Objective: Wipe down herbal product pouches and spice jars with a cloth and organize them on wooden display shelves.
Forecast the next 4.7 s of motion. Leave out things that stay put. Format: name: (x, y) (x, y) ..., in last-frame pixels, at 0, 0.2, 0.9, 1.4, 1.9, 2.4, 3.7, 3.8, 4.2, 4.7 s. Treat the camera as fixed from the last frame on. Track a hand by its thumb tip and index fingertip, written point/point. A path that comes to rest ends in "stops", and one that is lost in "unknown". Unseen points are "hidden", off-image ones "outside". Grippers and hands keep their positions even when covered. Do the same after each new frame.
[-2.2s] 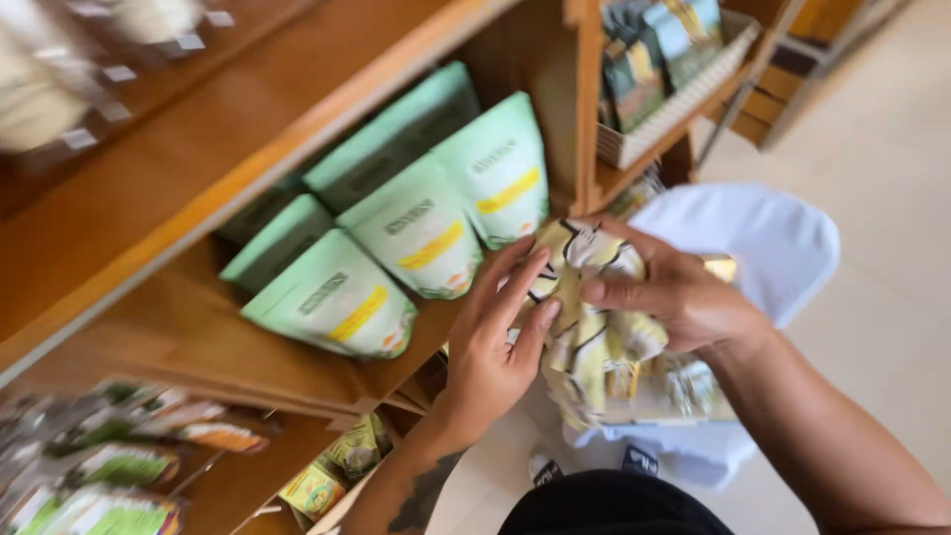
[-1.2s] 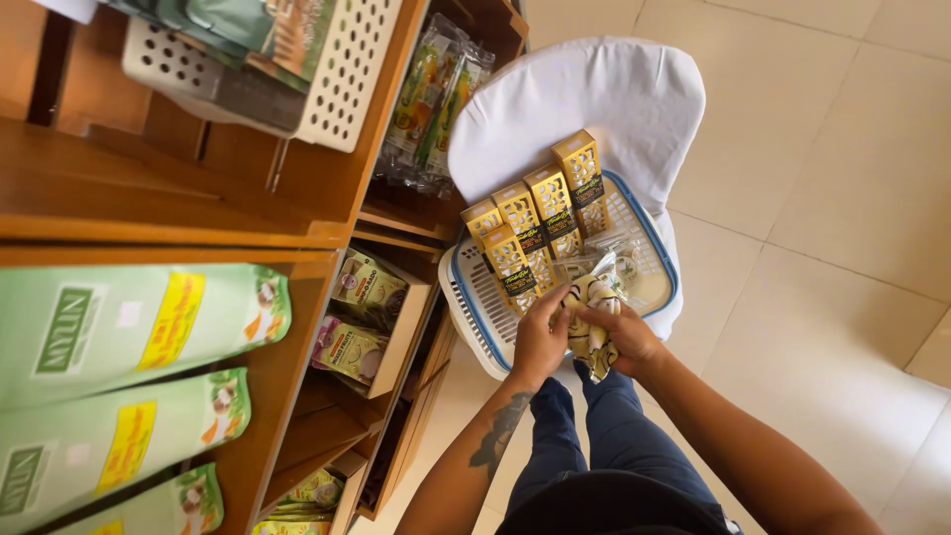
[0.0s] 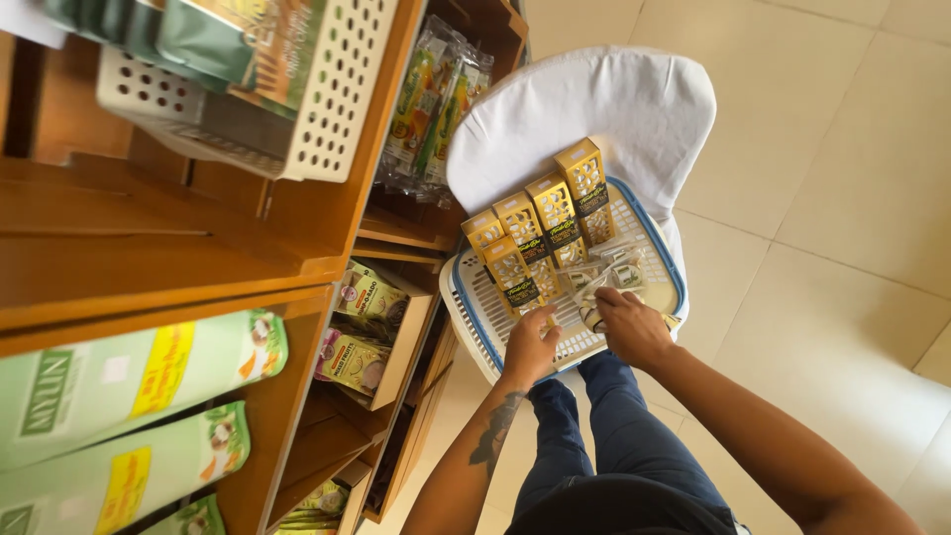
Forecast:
yellow patterned cloth: (597, 309) (565, 323) (454, 453) (337, 502) outside outside outside outside outside outside
clear Herbs & Salt pouch: (571, 308) (552, 308) (422, 417) (384, 504) outside outside outside outside outside outside
left hand: (558, 330)/(556, 308) (545, 331)/(544, 291) (446, 445)/(443, 409) (319, 526)/(366, 471) outside/(361, 529) outside outside outside outside outside
right hand: (613, 326)/(601, 304) (585, 339)/(562, 314) (458, 460)/(431, 407) (365, 523)/(323, 497) outside outside outside outside outside outside

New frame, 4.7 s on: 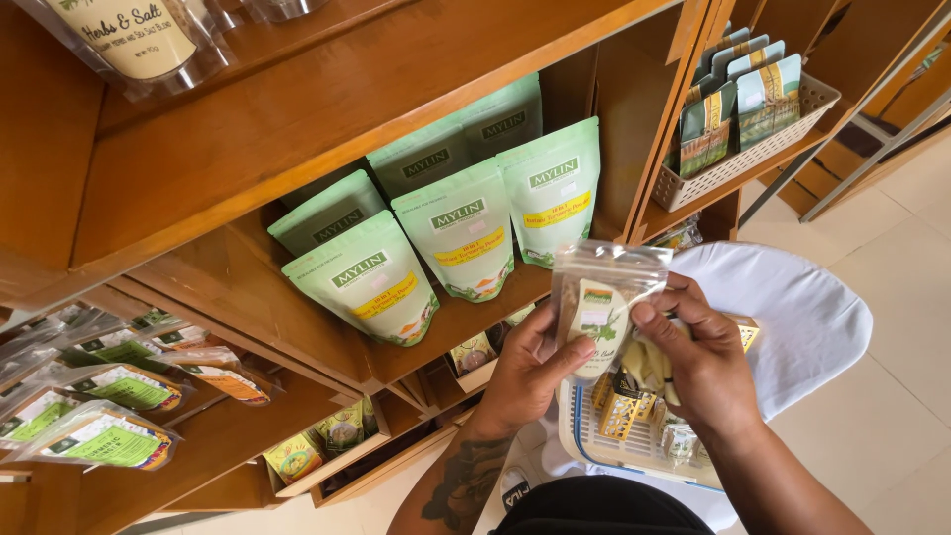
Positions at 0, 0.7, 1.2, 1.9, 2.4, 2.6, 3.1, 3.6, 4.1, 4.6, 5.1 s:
yellow patterned cloth: (645, 366) (660, 349) (659, 352) (668, 318) (524, 46) outside outside outside outside outside (594, 263)
clear Herbs & Salt pouch: (603, 309) (619, 293) (617, 295) (603, 256) outside outside outside outside outside outside outside
left hand: (591, 352)/(596, 313) (601, 361)/(590, 293) (598, 361)/(585, 294) (556, 342)/(546, 267) (215, 121)/outside outside (173, 50)/outside (171, 66)/outside (164, 65)/(137, 4) (147, 33)/outside (529, 307)/(534, 266)
right hand: (651, 304)/(636, 315) (664, 293)/(650, 293) (661, 283)/(654, 301) (654, 268)/(641, 276) outside outside outside outside outside outside (571, 275)/(552, 184)

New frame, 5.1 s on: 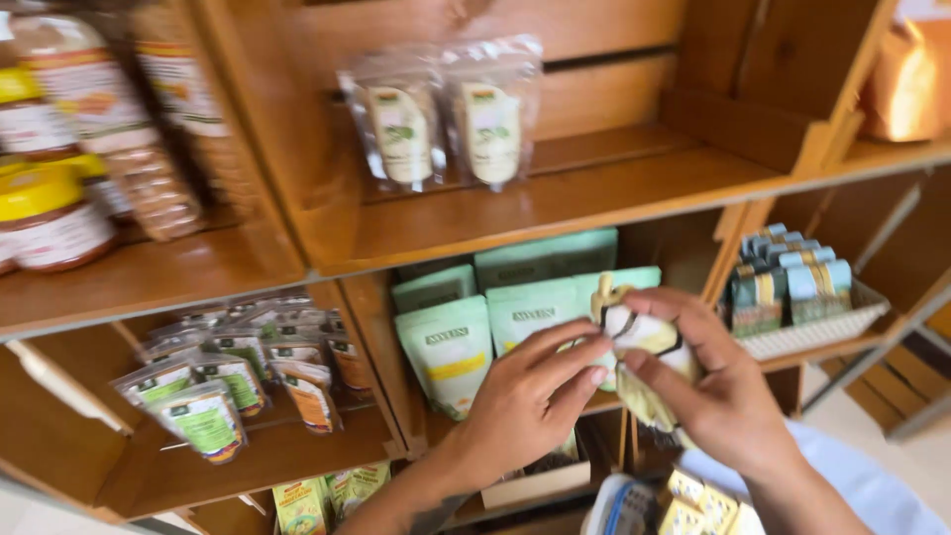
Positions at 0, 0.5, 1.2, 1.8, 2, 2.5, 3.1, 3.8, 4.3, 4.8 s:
yellow patterned cloth: (646, 357) (718, 525) outside outside outside outside (755, 499) (598, 498) (583, 531) (564, 442)
clear Herbs & Salt pouch: hidden hidden outside outside outside outside (646, 502) (550, 473) (523, 453) (491, 355)
left hand: (598, 374)/(607, 346) (693, 530)/(697, 501) outside outside outside outside (641, 497)/(657, 497) (521, 454)/(548, 446) (482, 434)/(516, 423) (410, 396)/(426, 350)
right hand: (629, 367)/(625, 303) outside/(717, 511) outside outside outside outside (751, 493)/(746, 451) (588, 510)/(595, 467) (573, 485)/(569, 457) (549, 362)/(538, 349)

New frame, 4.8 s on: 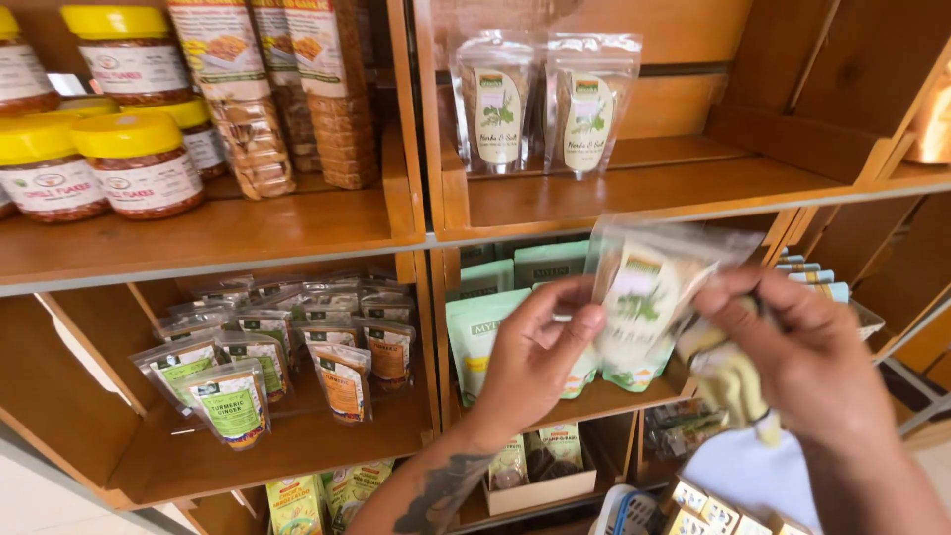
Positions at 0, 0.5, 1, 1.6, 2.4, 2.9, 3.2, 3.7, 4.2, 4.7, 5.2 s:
yellow patterned cloth: (728, 372) (639, 198) (577, 196) (663, 178) (665, 168) (661, 168) (659, 172) (648, 168) (646, 170) stops
clear Herbs & Salt pouch: (588, 107) (588, 107) (588, 107) (569, 126) (584, 130) (583, 129) (582, 128) (584, 126) (582, 125) (581, 124) (589, 124)
clear Herbs & Salt pouch: (648, 300) (571, 134) (487, 121) (497, 129) (505, 131) (514, 134) (517, 133) stops
left hand: (597, 322)/(603, 287) (491, 173)/(478, 111) (518, 136)/(457, 110) (517, 134)/(471, 103) (554, 148)/(498, 120) (548, 146)/(487, 117) (550, 151)/(485, 117) (567, 155)/(491, 117) stops
right hand: (717, 302)/(700, 293) (623, 114)/(616, 119) (558, 136)/(548, 131) (636, 124)/(615, 118) (634, 125)/(619, 128) (632, 122)/(620, 126) (630, 131)/(616, 135) (615, 126)/(623, 124) (609, 133)/(603, 119) (603, 139)/(598, 127) (605, 141)/(605, 130)

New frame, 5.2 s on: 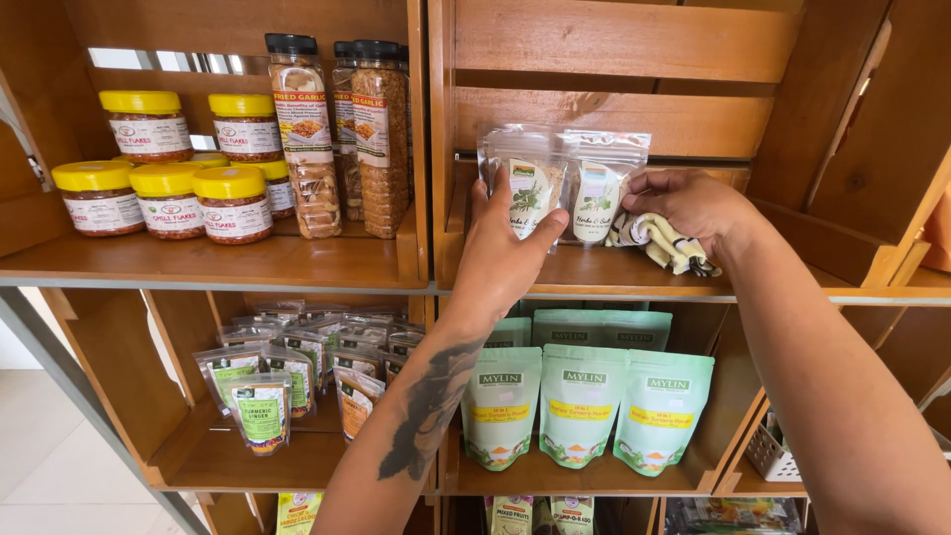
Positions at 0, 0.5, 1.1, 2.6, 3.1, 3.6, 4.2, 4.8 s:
yellow patterned cloth: (663, 241) (685, 245) (758, 427) outside outside outside outside outside
clear Herbs & Salt pouch: (600, 187) (607, 188) (626, 195) stops
clear Herbs & Salt pouch: (525, 187) (532, 189) (543, 318) stops
left hand: (562, 216)/(501, 174) (570, 216)/(506, 170) (682, 450)/(664, 347) outside outside outside outside outside
right hand: (620, 204)/(624, 194) (642, 205)/(640, 192) (751, 361)/(728, 341) outside outside outside outside outside

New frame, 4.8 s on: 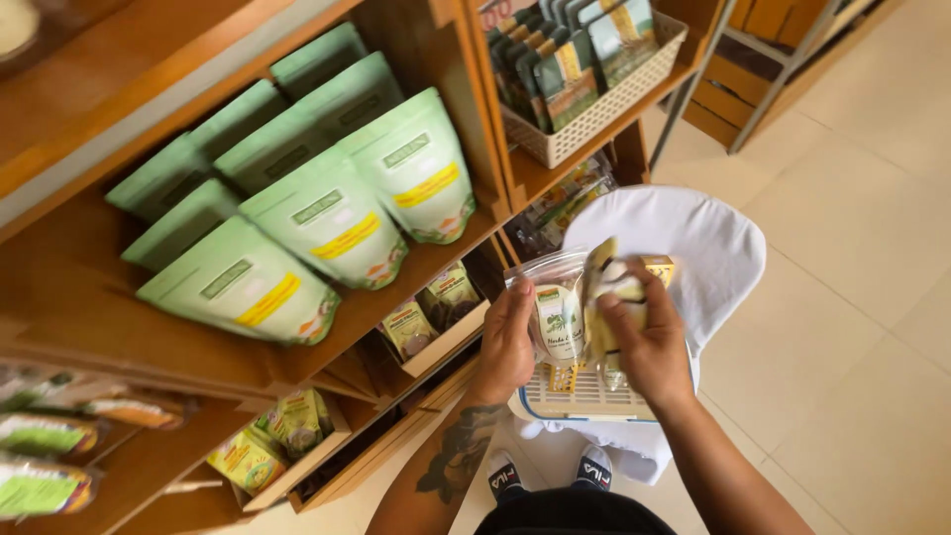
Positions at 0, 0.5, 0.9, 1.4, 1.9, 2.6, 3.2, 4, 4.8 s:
yellow patterned cloth: (612, 309) (551, 355) (539, 349) (578, 364) (524, 332) (517, 338) (538, 343) (364, 210) (185, 25)
clear Herbs & Salt pouch: (554, 312) (500, 313) (492, 325) (525, 355) (507, 334) (503, 314) (495, 320) (144, 94) outside
left hand: (530, 281)/(555, 304) (461, 290)/(489, 297) (455, 303)/(490, 315) (491, 320)/(517, 326) (537, 384)/(490, 279) (470, 309)/(529, 297) (470, 317)/(482, 258) (73, 267)/outside outside
right hand: (603, 301)/(620, 266) (563, 388)/(547, 365) (531, 373)/(530, 336) (556, 327)/(557, 321) (523, 337)/(540, 316) (508, 364)/(505, 329) (538, 371)/(523, 345) (278, 123)/(276, 102) outside

